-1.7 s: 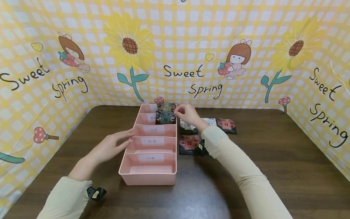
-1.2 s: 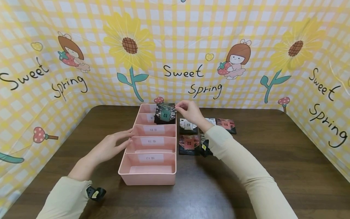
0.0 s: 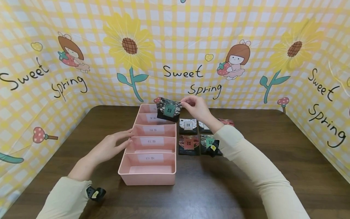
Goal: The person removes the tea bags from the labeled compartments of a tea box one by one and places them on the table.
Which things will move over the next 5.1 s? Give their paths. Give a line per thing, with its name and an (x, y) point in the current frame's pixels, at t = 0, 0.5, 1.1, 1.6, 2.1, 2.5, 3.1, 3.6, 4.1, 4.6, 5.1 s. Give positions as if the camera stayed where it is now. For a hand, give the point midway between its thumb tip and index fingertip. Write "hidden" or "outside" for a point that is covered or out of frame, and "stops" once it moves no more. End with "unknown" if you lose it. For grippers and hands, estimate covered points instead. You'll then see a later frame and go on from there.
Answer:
teal-label black tea bag: (169, 110) (174, 110) (184, 116) (200, 121) (218, 126) (228, 130) (235, 138) (234, 142) (232, 143) (234, 141) (234, 141)
right hand: (175, 103) (180, 104) (190, 107) (206, 112) (224, 119) (234, 122) (239, 129) (235, 132) (232, 133) (233, 132) (225, 123)

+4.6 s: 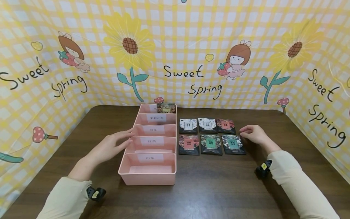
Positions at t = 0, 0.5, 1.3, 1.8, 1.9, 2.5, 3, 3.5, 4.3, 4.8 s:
teal-label black tea bag: hidden hidden hidden hidden hidden hidden (162, 122) (162, 122) (163, 121) (165, 115)
right hand: (233, 132) (225, 124) (185, 116) (172, 115) (169, 116) (163, 122) (162, 124) (162, 125) (162, 118) (166, 109)

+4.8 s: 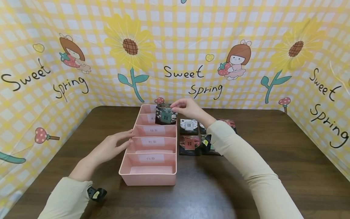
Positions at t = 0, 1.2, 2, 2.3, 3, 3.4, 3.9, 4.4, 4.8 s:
teal-label black tea bag: (166, 115) (180, 114) (191, 120) (193, 125) (195, 142) (193, 152) (192, 161) (191, 164) (191, 166)
right hand: (166, 109) (181, 104) (192, 111) (194, 116) (195, 132) (193, 141) (191, 148) (188, 149) (188, 152)

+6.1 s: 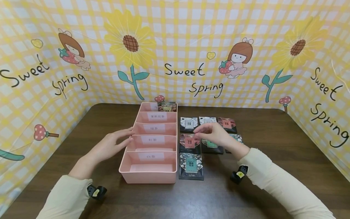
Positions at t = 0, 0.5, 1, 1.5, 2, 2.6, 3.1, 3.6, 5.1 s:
right hand: (189, 134) (186, 120) (182, 111) (178, 108) (175, 105) (171, 104) (170, 103) (169, 105) (173, 93)

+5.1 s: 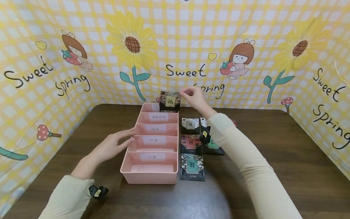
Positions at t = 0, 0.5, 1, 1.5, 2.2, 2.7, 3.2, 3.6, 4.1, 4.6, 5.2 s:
yellow-label black tea bag: (170, 101) (174, 103) (179, 108) (186, 111) (198, 121) (205, 130) (210, 139) (214, 145) (217, 156) (217, 163) (217, 167)
right hand: (175, 94) (180, 96) (184, 99) (192, 102) (205, 113) (212, 122) (216, 129) (219, 136) (222, 144) (221, 151) (218, 155)

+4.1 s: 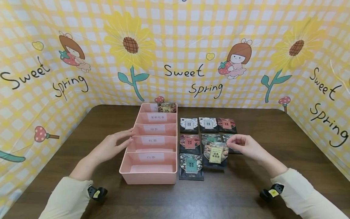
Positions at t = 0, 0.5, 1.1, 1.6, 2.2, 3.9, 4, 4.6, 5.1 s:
yellow-label black tea bag: (215, 156) (216, 162) (216, 166) stops
right hand: (220, 144) (220, 150) (217, 155) (216, 156) (216, 155) (199, 129) (196, 126) (186, 114) (181, 108)

